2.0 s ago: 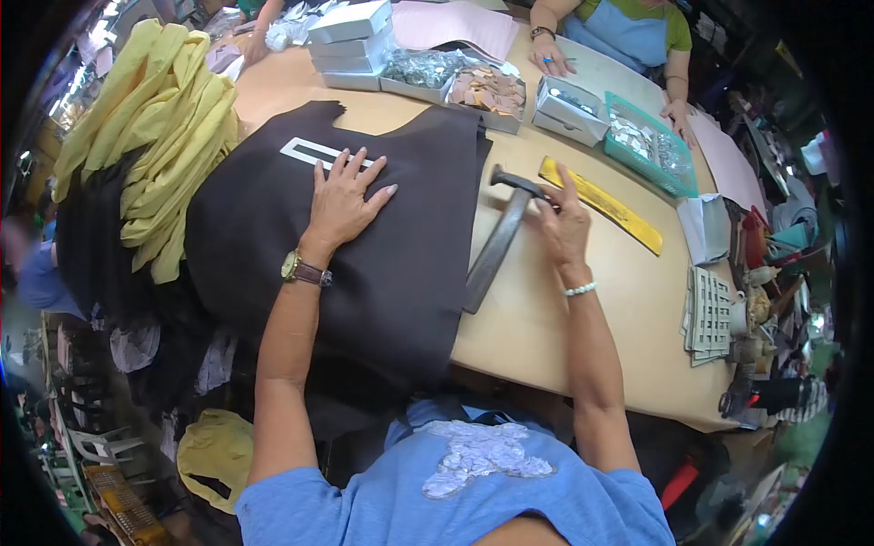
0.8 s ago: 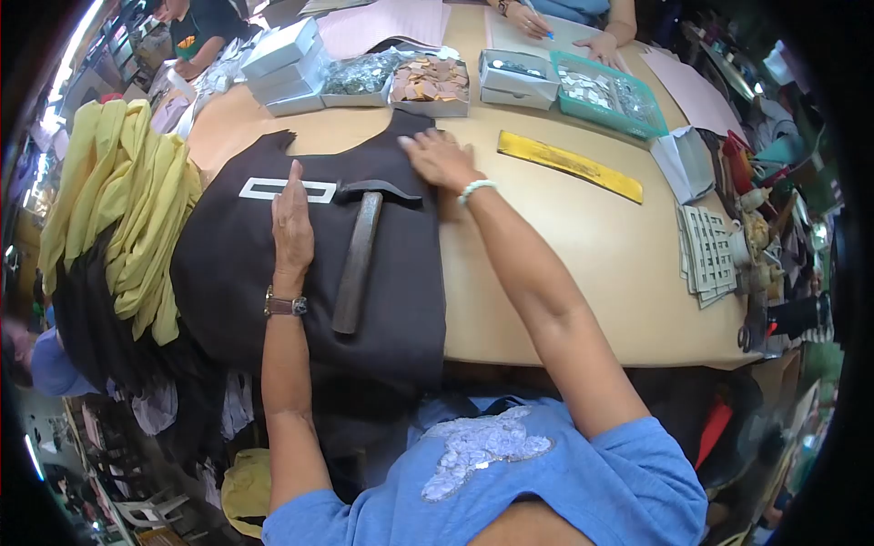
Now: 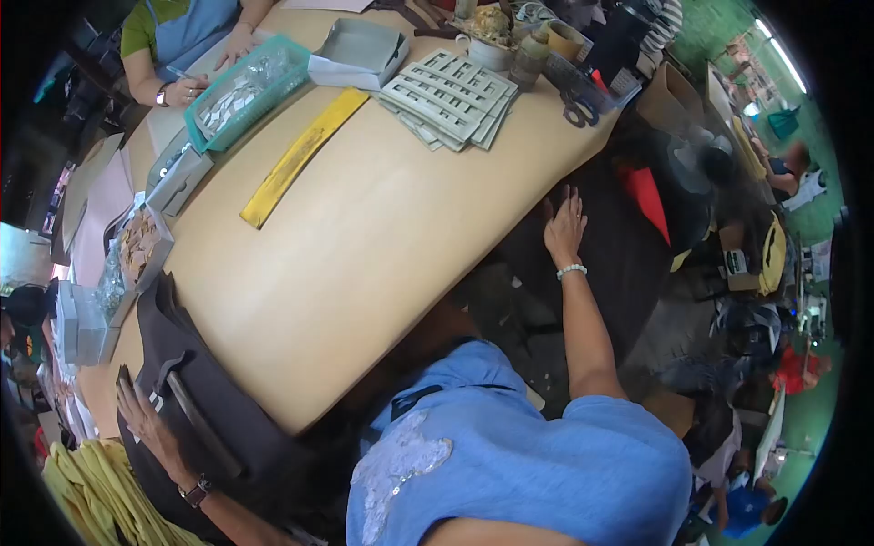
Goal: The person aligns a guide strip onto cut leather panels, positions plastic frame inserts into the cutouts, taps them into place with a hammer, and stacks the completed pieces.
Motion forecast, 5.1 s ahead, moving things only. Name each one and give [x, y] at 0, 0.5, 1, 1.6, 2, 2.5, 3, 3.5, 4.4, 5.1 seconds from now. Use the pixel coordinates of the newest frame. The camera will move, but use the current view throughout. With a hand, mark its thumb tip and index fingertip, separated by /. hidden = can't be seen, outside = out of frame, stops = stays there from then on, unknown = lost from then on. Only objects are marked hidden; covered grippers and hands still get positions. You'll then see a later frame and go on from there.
yellow guide strip: [300, 154] [300, 154] [278, 141] [271, 146] [271, 146] [271, 146] [271, 146] [272, 146] [136, 154] [313, 258]
dark brown cut panel: [601, 259] [599, 249] [583, 250] [316, 251] [303, 267] [310, 284] [313, 303] stops
left hand: [143, 396]/[125, 380] [314, 230]/[283, 199] [279, 179]/[248, 172] [286, 281]/[287, 264] [261, 335]/[214, 332] [372, 318]/[323, 286] [366, 276]/[320, 254] [371, 274]/[328, 242] [365, 265]/[327, 236] [283, 325]/[245, 318]
right hand: [544, 201]/[568, 186] [549, 203]/[552, 190] [648, 212]/[629, 208] [279, 153]/[258, 143] [362, 252]/[363, 202] [400, 267]/[418, 219] [330, 197]/[333, 153] [255, 176]/[243, 159] [93, 162]/[63, 159] [391, 193]/[388, 167]

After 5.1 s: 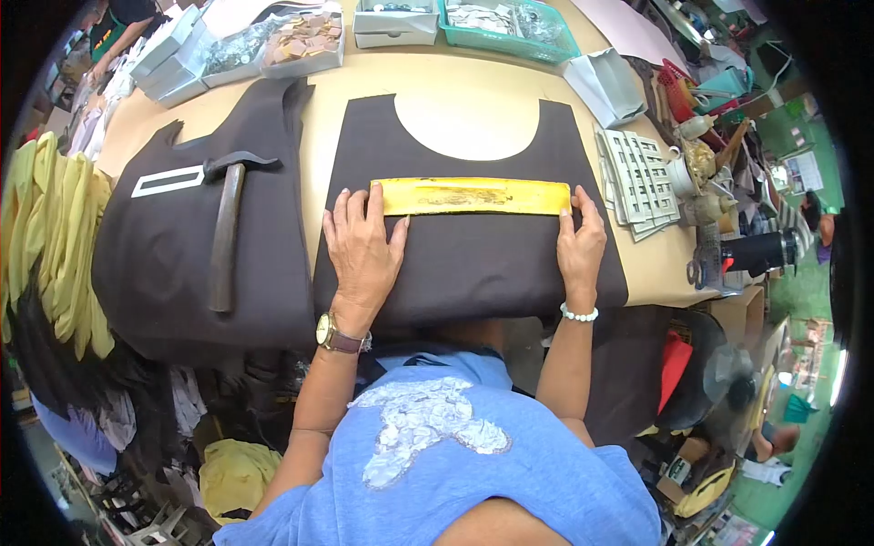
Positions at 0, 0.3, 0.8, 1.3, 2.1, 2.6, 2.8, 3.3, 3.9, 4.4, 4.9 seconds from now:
yellow guide strip: [471, 197] [466, 183] [463, 179] [464, 178] [464, 179] [464, 177] [464, 178] [464, 179] [464, 178] [465, 176] [472, 177]
left hand: [400, 223]/[374, 186] [392, 209]/[375, 176] [389, 212]/[376, 179] [389, 212]/[378, 183] [387, 212]/[377, 183] [388, 212]/[378, 186] [388, 212]/[377, 185] [387, 212]/[379, 186] [409, 211]/[409, 177] [443, 214]/[437, 180] [442, 215]/[442, 184]
right hand: [568, 210]/[579, 192] [569, 212]/[579, 187] [562, 214]/[571, 185] [556, 215]/[562, 189] [549, 217]/[554, 195] [550, 217]/[554, 194] [550, 218]/[555, 194] [550, 217]/[555, 194] [547, 205]/[554, 192] [510, 214]/[535, 181] unknown

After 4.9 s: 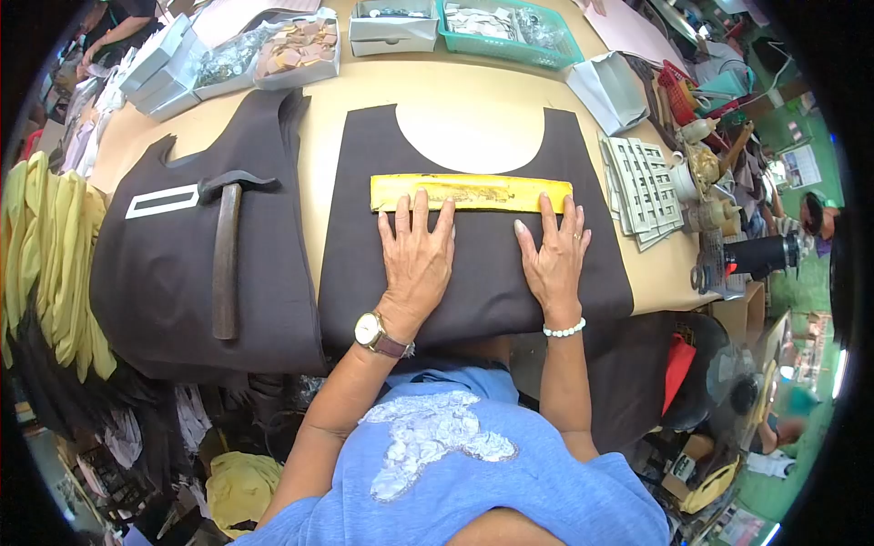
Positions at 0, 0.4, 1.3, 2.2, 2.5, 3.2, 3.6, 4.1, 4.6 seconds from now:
white rectangular frame insert: hidden hidden hidden hidden hidden [626, 171] [625, 153] [625, 139] [517, 211]
left hand: [448, 233]/[448, 201] [452, 234]/[450, 199] [455, 235]/[450, 202] [457, 206]/[458, 197] [435, 202]/[449, 194] [426, 195]/[449, 190] [439, 197]/[452, 190] [435, 199]/[447, 191] [425, 198]/[430, 196]

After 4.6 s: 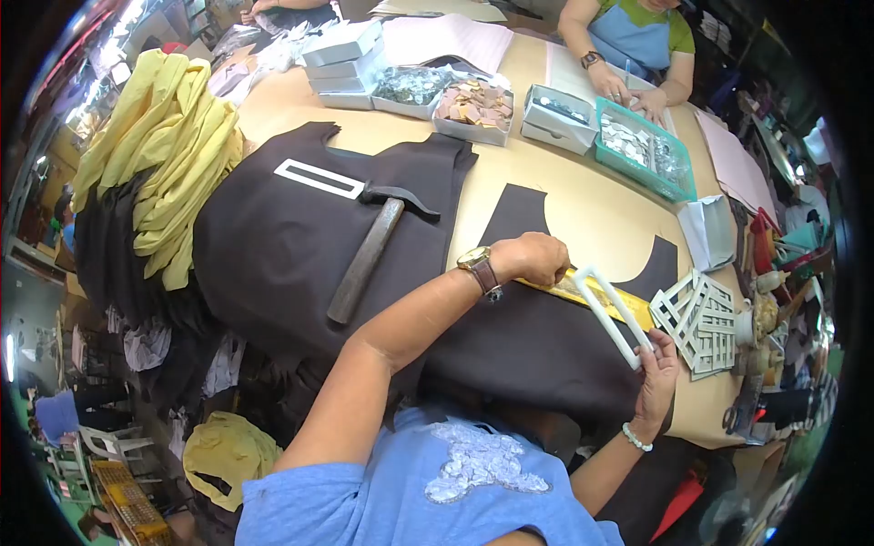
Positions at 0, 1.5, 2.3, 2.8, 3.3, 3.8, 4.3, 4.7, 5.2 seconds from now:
white rectangular frame insert: [613, 317] [578, 323] [576, 323] [575, 322] [578, 322] [571, 316] stops
left hand: [548, 281]/[551, 281] [539, 279]/[557, 275] [542, 299]/[559, 275] [541, 299]/[558, 275] [538, 290]/[553, 274] [534, 320]/[535, 311] [532, 324]/[543, 305] [534, 325]/[541, 309] [533, 326]/[539, 314]
right hand: [645, 346]/[651, 333] [628, 329]/[639, 318] [627, 340]/[643, 329] [625, 338]/[644, 327] [623, 337]/[628, 335] stops

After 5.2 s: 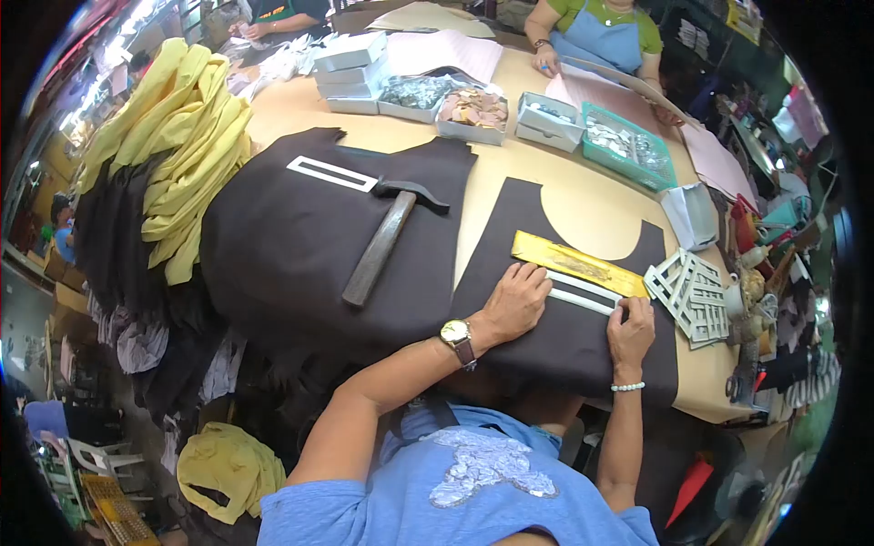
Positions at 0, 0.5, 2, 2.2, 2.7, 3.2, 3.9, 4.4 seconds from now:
left hand: [540, 299]/[545, 287] [542, 298]/[550, 281] [540, 297]/[550, 277] [539, 296]/[549, 279] [536, 300]/[548, 281] [521, 304]/[539, 278] [528, 299]/[536, 281] [528, 299]/[537, 278]
right hand: [623, 309]/[625, 307] [622, 308]/[623, 306] [547, 299]/[553, 269] [574, 299]/[581, 271] [635, 309]/[643, 289] [615, 333]/[621, 304] [674, 294]/[674, 272] [717, 315]/[715, 290]

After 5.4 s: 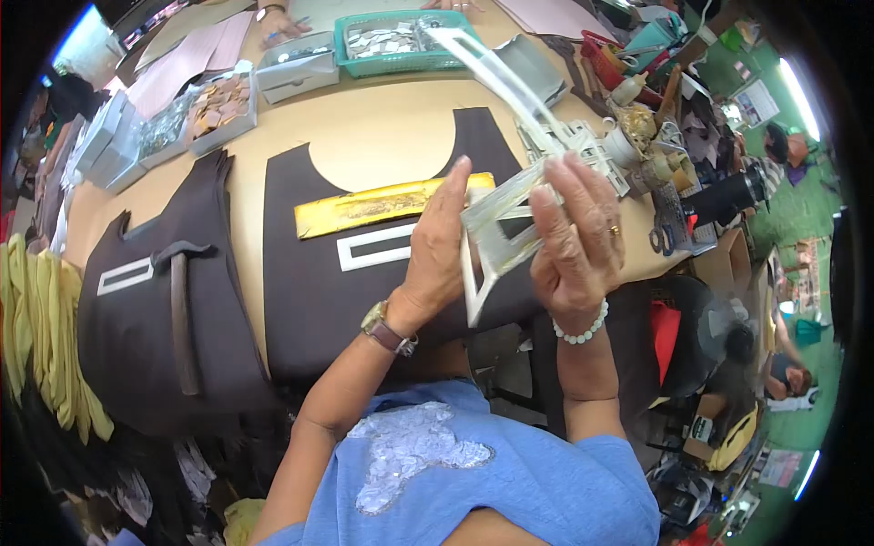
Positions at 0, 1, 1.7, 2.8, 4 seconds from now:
yellow guide strip: [393, 202] [393, 202] [393, 202] [376, 115] hidden
dark brown cut panel: [407, 270] [407, 270] [407, 270] [407, 270] [92, 476]
white rectangular frame insert: [498, 85] [323, 207] [397, 238] hidden hidden
white rectangular frame insert: [508, 239] [463, 248] hidden hidden hidden
left hand: [492, 232]/[462, 162] [393, 201]/[404, 186] [448, 268]/[462, 247] [313, 271]/[276, 249] unknown
right hand: [539, 216]/[525, 182] [493, 227]/[499, 190] [591, 158]/[609, 144] [397, 128]/[398, 105] [179, 446]/[47, 372]

